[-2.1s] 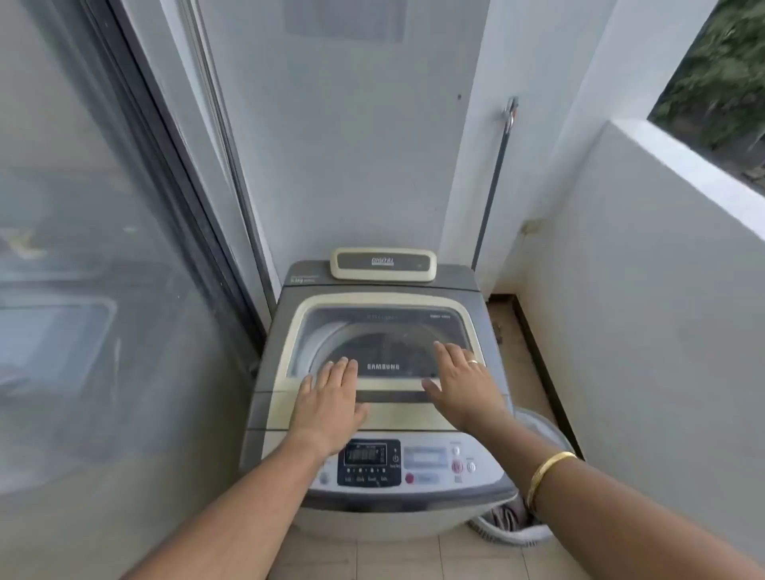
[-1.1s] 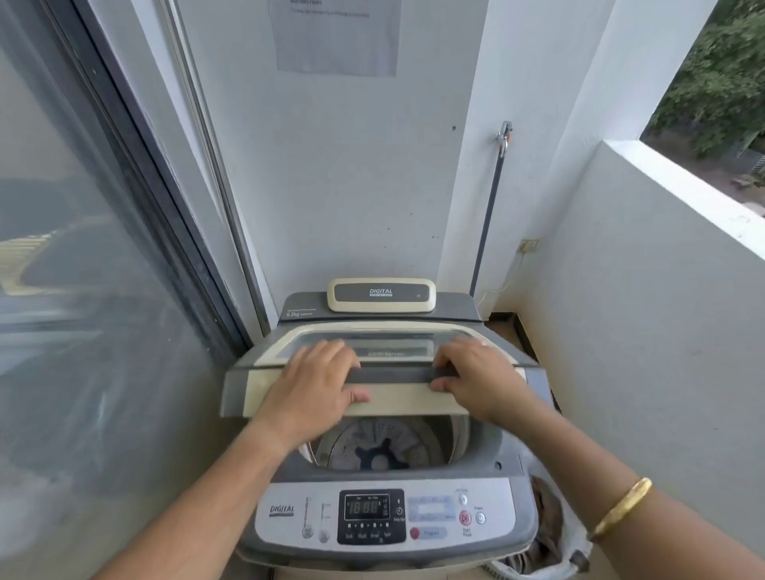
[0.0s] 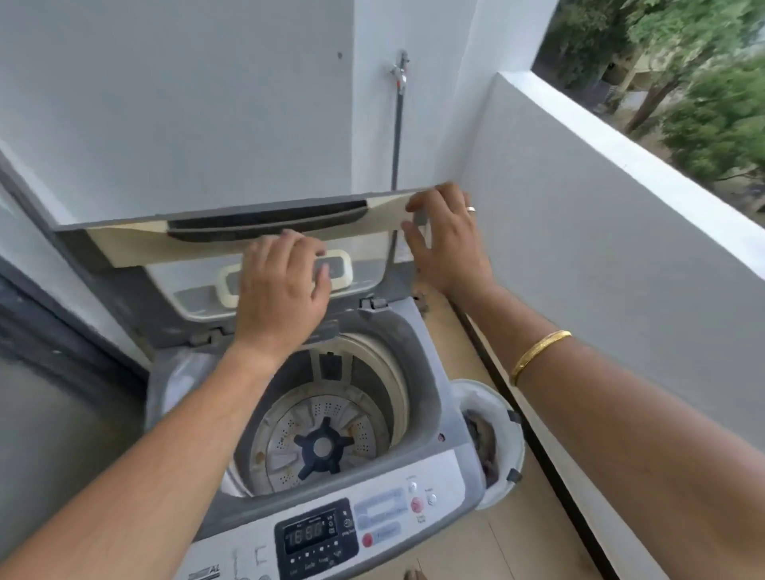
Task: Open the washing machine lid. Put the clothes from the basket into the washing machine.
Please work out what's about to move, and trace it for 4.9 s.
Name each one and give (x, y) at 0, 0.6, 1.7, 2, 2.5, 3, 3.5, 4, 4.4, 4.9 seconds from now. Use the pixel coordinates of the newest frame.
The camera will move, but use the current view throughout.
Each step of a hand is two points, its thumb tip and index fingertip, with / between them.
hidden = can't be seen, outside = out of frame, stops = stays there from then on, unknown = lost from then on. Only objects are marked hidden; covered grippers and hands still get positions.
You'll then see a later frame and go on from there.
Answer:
washing machine lid with glass window: (251, 263) (288, 259) stops
taupe cloth: (482, 445) (482, 445) (474, 441) (502, 437) (471, 417) (395, 370) (329, 398) (326, 409) (317, 427) (319, 421)
left hand: (321, 265)/(314, 252) (526, 408)/(533, 413) (482, 486)/(484, 482) (480, 436)/(486, 447) unknown
right hand: (410, 224)/(415, 211) (530, 398)/(522, 399) (486, 423)/(481, 429) (516, 410)/(515, 416) unknown

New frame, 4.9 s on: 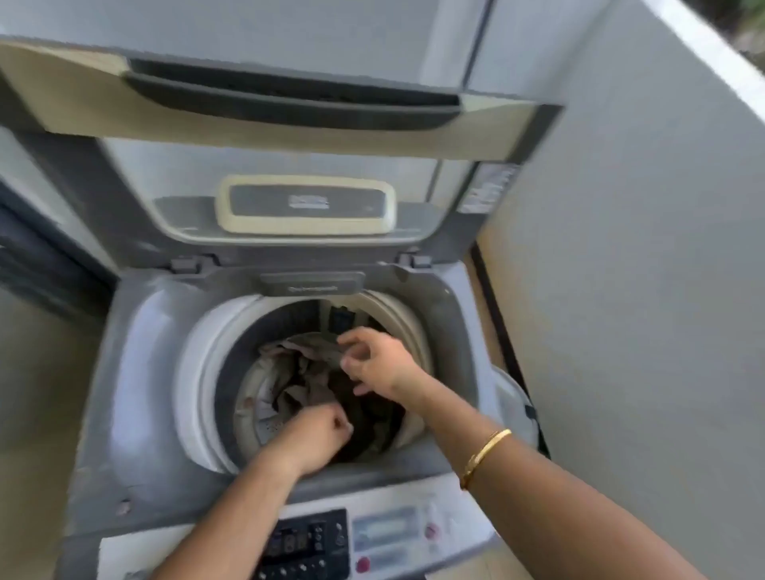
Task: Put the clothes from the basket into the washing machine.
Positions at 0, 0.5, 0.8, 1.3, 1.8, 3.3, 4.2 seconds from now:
taupe cloth: (458, 436) (458, 436) (458, 436) (458, 436) (452, 427) (705, 431) (392, 289)
left hand: (349, 427)/(346, 437) (560, 357)/(561, 342) (600, 371)/(589, 350) (500, 424)/(494, 415) (466, 441)/(462, 429) outside/(632, 329) (405, 264)/(330, 164)
right hand: (347, 361)/(342, 341) (589, 362)/(581, 350) (601, 371)/(593, 359) (500, 422)/(497, 409) (441, 448)/(447, 419) (624, 351)/(625, 343) (383, 299)/(380, 212)

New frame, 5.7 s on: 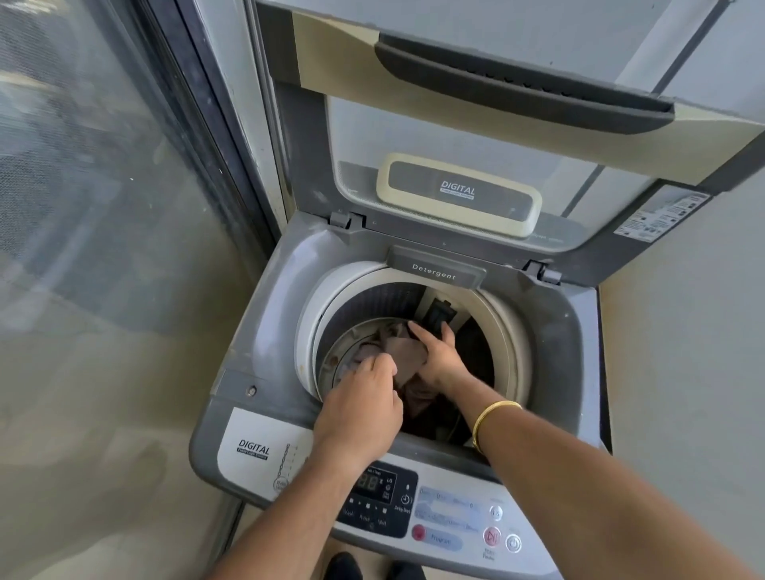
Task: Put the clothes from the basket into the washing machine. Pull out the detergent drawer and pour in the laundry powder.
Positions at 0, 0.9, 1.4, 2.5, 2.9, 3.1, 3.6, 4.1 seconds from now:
grey detergent drawer: (435, 269) (435, 269) (447, 271) (434, 278) (431, 290) (431, 289) (424, 281) (424, 281)
left hand: (391, 381)/(395, 367) (435, 325)/(447, 333) (444, 272)/(433, 270) (419, 275)/(417, 270) (412, 303)/(410, 300) (411, 303)/(410, 300) (411, 311)/(419, 317) outside
right hand: (424, 366)/(413, 324) (567, 246)/(554, 222) (615, 239)/(600, 226) (518, 256)/(511, 253) (499, 282)/(493, 279) (473, 304)/(478, 295) (490, 334)/(499, 317) outside

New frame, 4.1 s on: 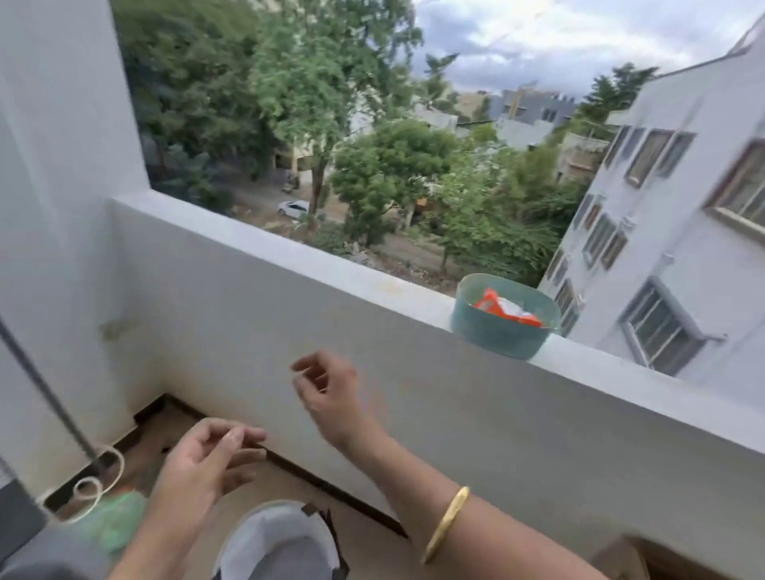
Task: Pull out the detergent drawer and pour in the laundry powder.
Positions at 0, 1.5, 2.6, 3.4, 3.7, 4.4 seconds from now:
orange Surf Excel detergent packet: (504, 311) (516, 294) (185, 480) outside outside outside
left hand: (237, 434)/(244, 439) (488, 274)/(492, 278) (207, 479)/(150, 471) outside outside outside
right hand: (299, 376)/(295, 372) (520, 285)/(522, 292) (192, 412)/(188, 424) outside outside outside

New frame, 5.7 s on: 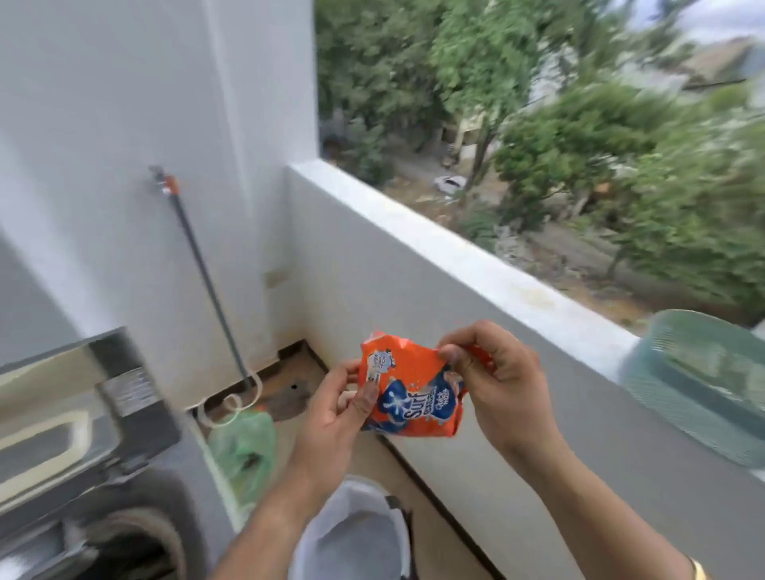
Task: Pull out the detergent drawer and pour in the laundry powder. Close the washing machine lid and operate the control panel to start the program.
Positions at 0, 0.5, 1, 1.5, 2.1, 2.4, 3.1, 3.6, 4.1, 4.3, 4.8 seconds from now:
washing machine lid with glass window: (60, 431) (60, 431) (60, 431) (60, 431) (60, 431) (60, 431) (60, 431) (60, 431) (60, 431) (60, 431) outside
grey detergent drawer: (42, 560) (42, 560) (42, 560) (42, 560) (42, 560) (42, 560) (40, 562) (43, 557) (26, 550) stops
orange Surf Excel detergent packet: (414, 386) outside outside outside hidden hidden hidden hidden hidden hidden hidden
left hand: (372, 385)/(378, 375) (736, 298)/(723, 289) (713, 355)/(722, 338) (636, 368)/(636, 350) (326, 368)/(323, 351) (108, 458)/(108, 448) outside outside outside outside outside
right hand: (446, 349)/(445, 357) outside outside outside (368, 359)/(364, 327) (163, 431)/(163, 402) outside/(58, 557) outside/(90, 544) (27, 579)/(65, 517) outside outside

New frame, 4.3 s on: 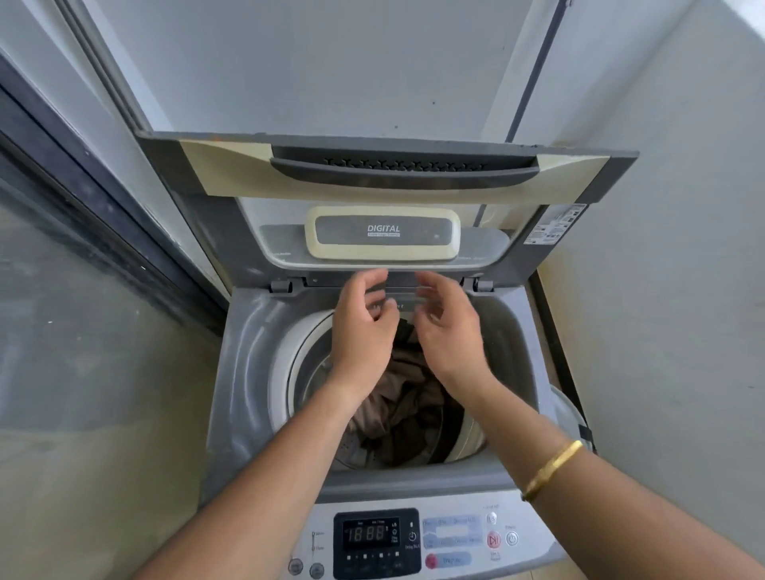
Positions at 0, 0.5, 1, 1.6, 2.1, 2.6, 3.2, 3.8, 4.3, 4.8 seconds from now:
washing machine lid with glass window: (382, 213) (390, 216) (400, 273) (388, 377) (383, 368) stops
left hand: (390, 299)/(388, 269) (386, 187)/(385, 165) (401, 262)/(383, 289) (392, 445)/(383, 467) (328, 443)/(331, 448) (288, 467)/(282, 457) (286, 466)/(280, 455) (285, 465)/(278, 454) (296, 469)/(291, 442) (296, 471)/(293, 445)
right hand: (423, 308)/(420, 270) (446, 202)/(448, 172) (476, 278)/(468, 286) (423, 447)/(422, 450) (524, 504)/(507, 495) (543, 568)/(526, 541) (550, 566)/(527, 539) (547, 565)/(523, 538) (532, 555)/(518, 534) (528, 550)/(516, 531)

